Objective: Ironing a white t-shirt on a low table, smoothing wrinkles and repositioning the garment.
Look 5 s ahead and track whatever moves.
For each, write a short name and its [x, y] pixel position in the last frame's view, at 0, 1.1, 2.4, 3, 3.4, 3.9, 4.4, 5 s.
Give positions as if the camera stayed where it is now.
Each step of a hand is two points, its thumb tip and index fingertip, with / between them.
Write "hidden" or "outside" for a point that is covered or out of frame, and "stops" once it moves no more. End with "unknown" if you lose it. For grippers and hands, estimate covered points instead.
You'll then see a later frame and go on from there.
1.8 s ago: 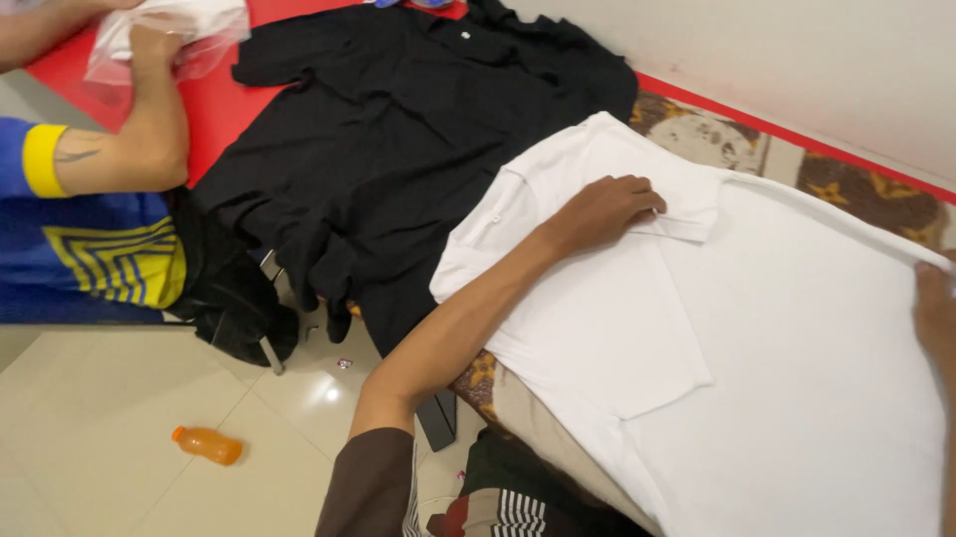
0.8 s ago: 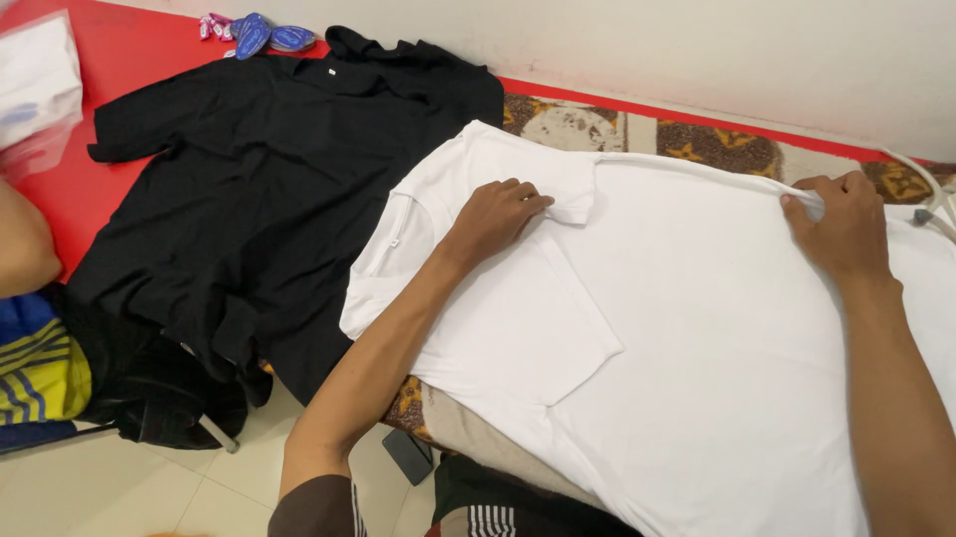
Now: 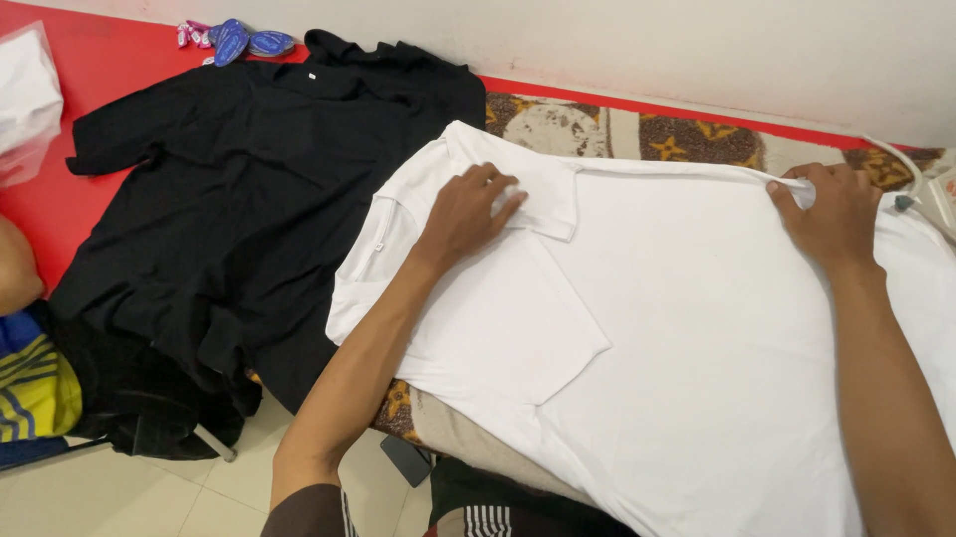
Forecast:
white t-shirt: [665, 328] [664, 330] [651, 334] [655, 348] [648, 351] [652, 336] [556, 449] [599, 360]
left hand: [522, 196]/[513, 183] [524, 239]/[512, 229] [444, 144]/[418, 128] [394, 395]/[416, 353] [382, 381]/[394, 353] [369, 362]/[386, 346] [213, 444]/[200, 417] [388, 192]/[390, 178]
right hand: [773, 186]/[789, 180] [778, 187]/[795, 182] [789, 185]/[809, 178] [726, 323]/[732, 285] outside/[726, 526] outside outside outside

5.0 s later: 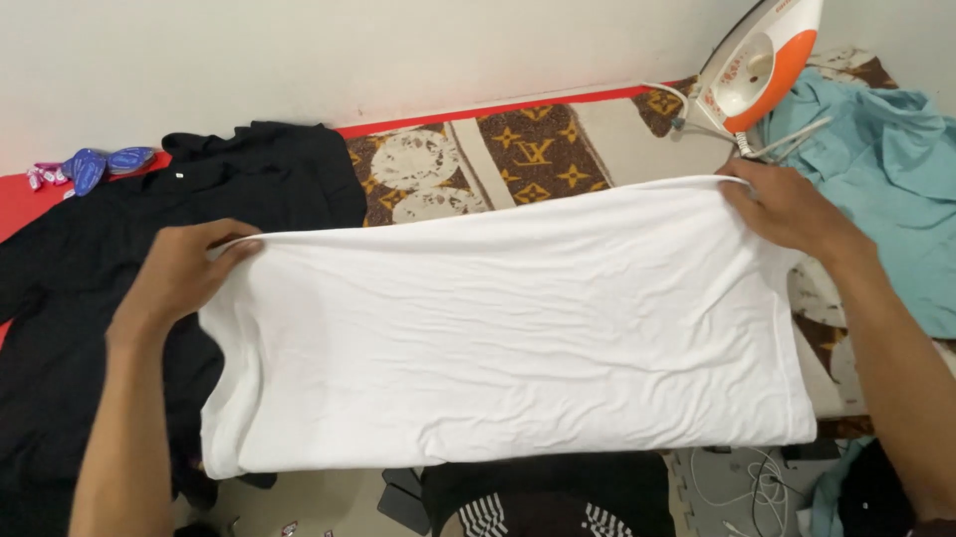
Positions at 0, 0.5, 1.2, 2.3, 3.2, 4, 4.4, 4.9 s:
white t-shirt: [508, 336] [504, 296] [501, 270] [497, 293] [507, 326] [508, 337] [509, 328] [506, 325]
left hand: [253, 249]/[252, 236] [299, 189]/[300, 187] [227, 371]/[223, 378] [210, 401]/[234, 419] [261, 271]/[253, 266] [298, 200]/[292, 174] [290, 201]/[274, 166] [279, 225]/[252, 210]
right hand: [732, 190]/[723, 187] [641, 130]/[652, 127] [761, 334]/[771, 291] [801, 352]/[796, 335] [679, 218]/[667, 202] [600, 144]/[617, 147] [609, 143]/[619, 134] [708, 231]/[725, 206]

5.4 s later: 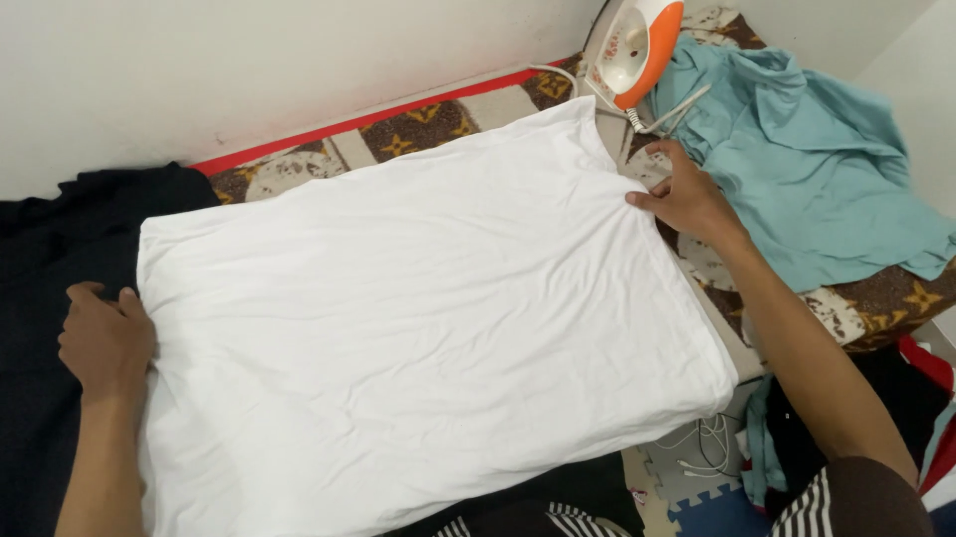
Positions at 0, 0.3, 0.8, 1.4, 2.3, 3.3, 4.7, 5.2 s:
white t-shirt: [418, 328] [419, 328] [395, 340] [396, 333] [396, 321] [407, 314] [407, 350] [392, 362]
left hand: [124, 294]/[94, 293] [179, 279]/[132, 258] [425, 190]/[412, 167] [530, 134]/[525, 132] [543, 105]/[534, 87] [550, 84]/[547, 71] [305, 202]/[297, 193] [190, 237]/[194, 240]
right hand: [636, 203]/[650, 151] [641, 282]/[663, 205] [689, 376]/[688, 298] [690, 369]/[688, 325] [694, 390]/[694, 337] [699, 375]/[695, 343] [502, 185]/[512, 155] [497, 148]/[523, 124]

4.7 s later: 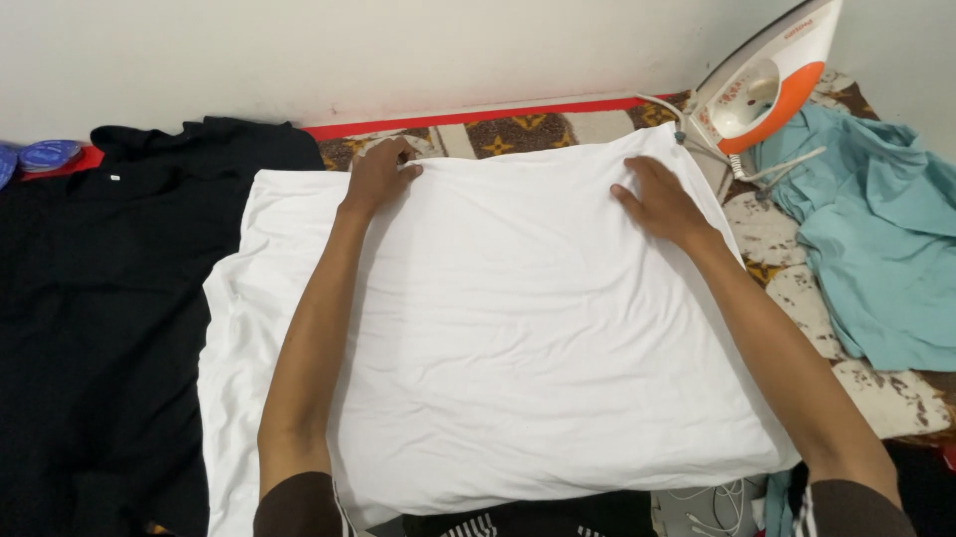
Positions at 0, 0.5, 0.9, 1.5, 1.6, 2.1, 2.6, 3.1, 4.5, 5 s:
white and orange iron: [762, 87] [762, 87] [762, 87] [762, 87] [762, 87] [773, 84] [798, 75] [672, 283] [639, 191] [574, 196]
left hand: [417, 170]/[411, 160] [320, 179]/[322, 182] [352, 164]/[356, 147] [431, 162]/[426, 162] [430, 164]/[426, 163] [426, 166]/[426, 153] [424, 167]/[423, 155] [427, 170]/[424, 161] stops
right hand: [617, 189]/[628, 163] [616, 153]/[641, 136] [616, 148]/[648, 129] [566, 165]/[563, 143] [565, 165]/[564, 144] [826, 52]/[878, 33] [835, 46]/[843, 44] [653, 258]/[665, 256] [602, 165]/[626, 150] [536, 196]/[549, 173]

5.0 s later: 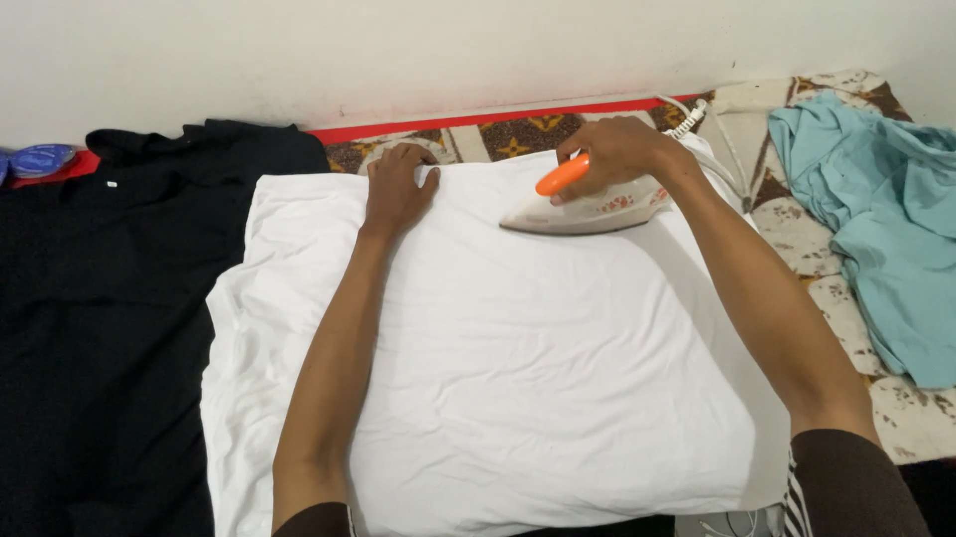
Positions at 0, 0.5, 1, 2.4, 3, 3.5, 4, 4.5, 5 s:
white and orange iron: [590, 198] [576, 180] [665, 262] [724, 269] [687, 245] [653, 292] [658, 201] [691, 164] [708, 330]
left hand: [437, 172]/[432, 164] [435, 166]/[434, 160] [438, 169]/[438, 151] [530, 194]/[514, 158] [532, 194]/[515, 160] [528, 198]/[512, 158] [528, 198]/[514, 157] [534, 197]/[520, 158] [524, 191]/[509, 159]
right hand: [556, 200]/[568, 175] [536, 145]/[565, 136] [628, 246]/[652, 219] [694, 236]/[721, 228] [655, 223]/[674, 214] [642, 315]/[664, 291] [626, 169]/[671, 173] [671, 123]/[713, 124] [702, 345]/[702, 323]

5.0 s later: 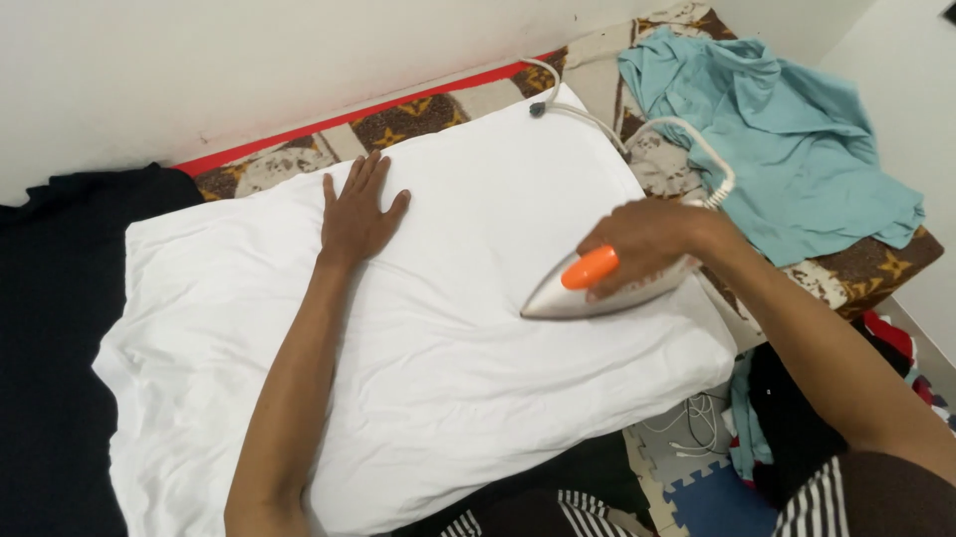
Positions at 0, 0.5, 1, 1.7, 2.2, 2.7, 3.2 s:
white and orange iron: [605, 280] [618, 225] [664, 359] [602, 357] [547, 340] [507, 318] [479, 264]
left hand: [408, 191]/[388, 162] [406, 186]/[389, 152] [403, 186]/[385, 152] [392, 191]/[379, 162] [205, 232]/[170, 216] [164, 259]/[140, 248] [155, 261]/[133, 251]
right hand: [595, 297]/[596, 276] [586, 222]/[626, 211] [675, 422]/[676, 384] [606, 401]/[635, 358] [536, 370]/[539, 337] [489, 339]/[503, 306] [429, 240]/[468, 235]

